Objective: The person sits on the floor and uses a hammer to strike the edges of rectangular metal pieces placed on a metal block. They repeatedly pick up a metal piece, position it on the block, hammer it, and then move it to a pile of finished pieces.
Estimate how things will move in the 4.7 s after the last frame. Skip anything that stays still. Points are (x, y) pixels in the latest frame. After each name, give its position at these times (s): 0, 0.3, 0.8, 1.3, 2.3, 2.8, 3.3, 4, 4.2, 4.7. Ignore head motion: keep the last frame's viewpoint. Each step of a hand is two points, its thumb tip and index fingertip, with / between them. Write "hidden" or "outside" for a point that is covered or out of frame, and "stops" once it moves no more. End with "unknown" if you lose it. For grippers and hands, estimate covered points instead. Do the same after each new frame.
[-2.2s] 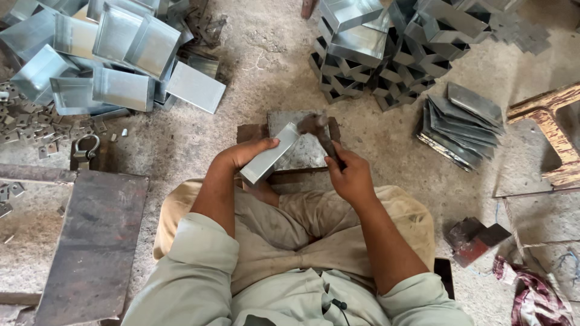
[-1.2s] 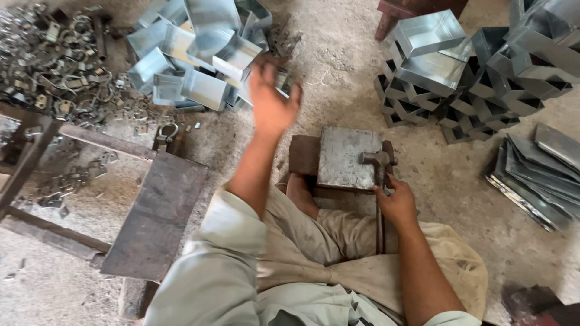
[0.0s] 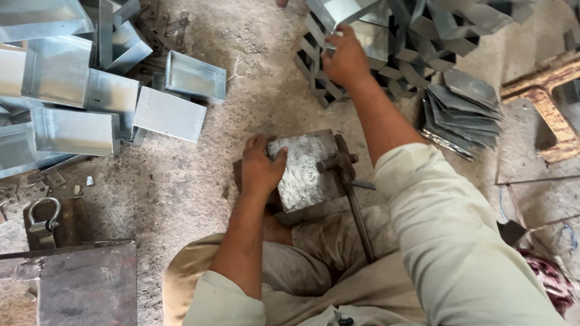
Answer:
ball-peen hammer: (348, 186) (348, 186) (348, 186) (354, 184) outside (395, 158) (448, 164) (372, 171) (480, 160) (368, 163)
folded sheet-metal tray: (343, 11) (340, 3) (383, 72) (386, 222) (376, 232) (370, 237) (377, 227) (347, 238) (350, 235) (349, 240)
left hand: (284, 149)/(274, 137) (284, 146)/(273, 133) (260, 125)/(272, 124) (286, 168)/(283, 152) (295, 167)/(299, 158) (298, 165)/(301, 158) (296, 168)/(293, 154) (307, 161)/(301, 153) stops
right hand: (325, 54)/(327, 41) (330, 45)/(337, 7) (358, 106)/(345, 98) (359, 208)/(368, 184) (540, 226)/(560, 201) (389, 180)/(402, 156) (434, 186)/(456, 159) (371, 200)/(387, 164) (445, 201)/(484, 163) (367, 192)/(373, 165)

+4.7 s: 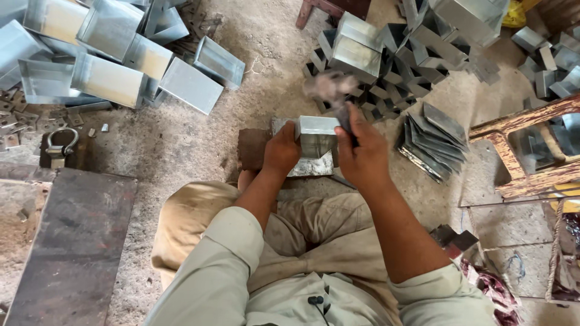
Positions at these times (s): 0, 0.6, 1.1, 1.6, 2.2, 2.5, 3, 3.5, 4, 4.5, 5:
ball-peen hammer: (339, 106) (405, 134) (347, 158) (351, 157) (355, 158) (381, 154) (356, 155) (354, 157) (343, 173) stops
folded sheet-metal tray: (318, 137) (298, 145) (295, 148) (295, 151) (297, 150) (300, 135) (301, 133) (302, 132) (292, 134) (285, 159) (289, 151)
left hand: (297, 136)/(293, 128) (299, 138)/(305, 135) (296, 137)/(301, 134) (287, 143)/(295, 136) (299, 177)/(295, 120) (310, 165)/(281, 114) (311, 162)/(289, 115) (313, 162)/(286, 115) (304, 162)/(269, 116) (278, 176)/(291, 130) (279, 139)/(284, 135)
right hand: (336, 130)/(342, 108) (392, 154)/(408, 138) (343, 168)/(351, 152) (349, 168)/(353, 156) (348, 164)/(348, 155) (375, 171)/(385, 155) (358, 172)/(365, 155) (350, 174)/(362, 153) (335, 178)/(335, 168) (338, 177)/(340, 175) (334, 176)/(338, 175)

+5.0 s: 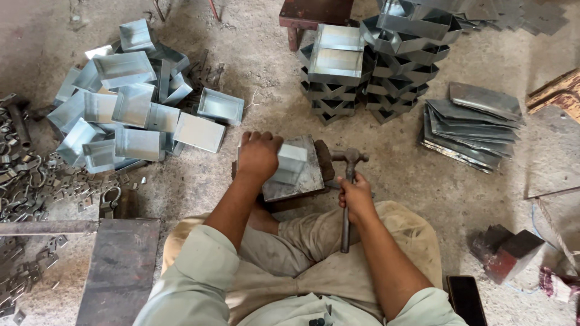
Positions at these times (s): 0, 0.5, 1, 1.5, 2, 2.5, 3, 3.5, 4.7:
ball-peen hammer: (350, 177) (510, 190) (385, 124) (365, 143) (464, 153) (312, 125) (339, 146) (324, 159) (345, 161)
folded sheet-metal tray: (283, 162) (285, 160) (286, 160) (284, 158) (309, 156) (303, 158) (292, 164) stops
left hand: (270, 153)/(276, 148) (274, 154)/(280, 147) (273, 154)/(279, 148) (271, 158)/(274, 146) (288, 160)/(282, 156) (280, 164)/(280, 150) (280, 156)/(284, 153) (280, 156)/(283, 152) (276, 158)/(281, 148)
right hand: (338, 179)/(343, 177) (443, 190)/(468, 176) (363, 154)/(379, 130) (357, 162)/(367, 142) (434, 157)/(433, 146) (312, 148)/(320, 121) (356, 159)/(357, 144) (327, 169)/(333, 150) (342, 172)/(344, 158)

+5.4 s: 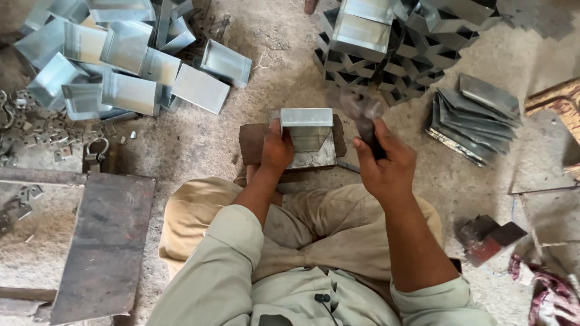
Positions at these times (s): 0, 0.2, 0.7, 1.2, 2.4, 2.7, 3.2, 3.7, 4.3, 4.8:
ball-peen hammer: (364, 122) (308, 105) (304, 122) (368, 147) (346, 146) (460, 133) (349, 129) (343, 148) (345, 161) (343, 162)
folded sheet-metal tray: (306, 128) (307, 130) (314, 127) (296, 140) (289, 139) (272, 154) (269, 154) (272, 148) (277, 152) (127, 26)
left hand: (286, 131)/(285, 122) (288, 131)/(286, 122) (291, 132)/(287, 123) (279, 128)/(277, 125) (292, 166)/(284, 117) (284, 148)/(275, 146) (275, 148)/(272, 154) (276, 157)/(258, 112) (274, 178)/(268, 127) (175, 67)/(145, 37)
right hand: (356, 139)/(369, 117) (312, 125)/(317, 99) (310, 139)/(315, 115) (359, 155)/(361, 145) (344, 159)/(351, 141) (420, 158)/(436, 144) (343, 150)/(354, 128) (339, 159)/(340, 155) (341, 160)/(351, 153) (345, 157)/(356, 146)

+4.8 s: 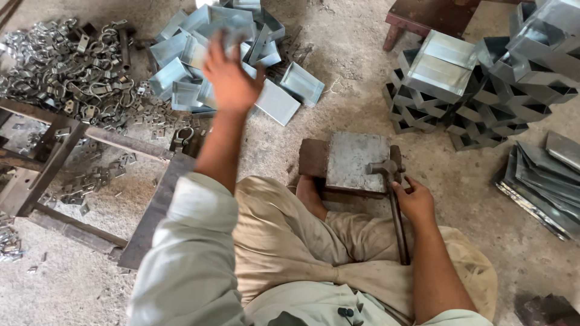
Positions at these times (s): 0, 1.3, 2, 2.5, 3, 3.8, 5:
ball-peen hammer: (391, 188) (388, 185) (388, 185) (388, 185) (419, 180) (456, 143) (401, 170)
folded sheet-metal tray: (231, 32) (249, 151) stops
folded sheet-metal tray: (439, 77) (439, 77) (421, 96) (353, 163) (357, 144) (357, 151) (353, 149)
left hand: (265, 70)/(250, 43) (328, 133)/(323, 125) (325, 123)/(321, 119) (335, 158)/(335, 158) (353, 138)/(358, 130) (354, 146)/(360, 142) (344, 146)/(352, 139)
right hand: (394, 184)/(407, 176) (415, 115)/(424, 107) (427, 112)/(435, 111) (385, 167)/(400, 154) (412, 185)/(423, 179) (443, 167)/(466, 147) (401, 183)/(404, 173)

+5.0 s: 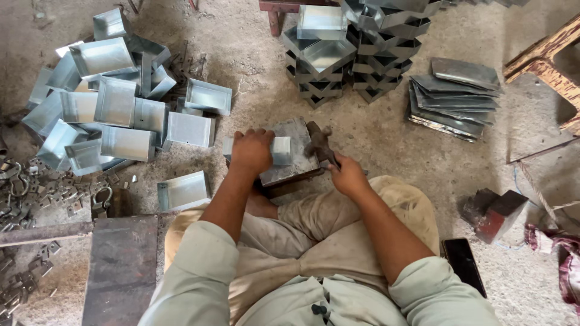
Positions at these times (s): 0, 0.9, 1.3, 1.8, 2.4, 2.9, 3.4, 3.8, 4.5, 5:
ball-peen hammer: (324, 151) (323, 152) (433, 113) (327, 133) (333, 161) (333, 160) (332, 161) (329, 160) (310, 164) (305, 173)
folded sheet-metal tray: (272, 150) (275, 151) (267, 161) (266, 163) (276, 163) (287, 157) (281, 154) (272, 149) (284, 136) (294, 135)
left hand: (263, 151)/(269, 140) (275, 180)/(256, 133) (264, 159)/(252, 148) (262, 161)/(247, 151) (273, 183)/(252, 131) (284, 178)/(264, 137) (279, 161)/(268, 132) (276, 145)/(244, 128) (275, 127)/(281, 103) (306, 123)/(296, 109)
right hand: (329, 163)/(329, 152) (327, 168)/(331, 156) (392, 145)/(403, 130) (324, 153)/(331, 132) (329, 170)/(331, 173) (325, 169)/(327, 171) (323, 168)/(325, 170) (325, 167)/(323, 167) (318, 181)/(317, 163) (312, 188)/(308, 169)

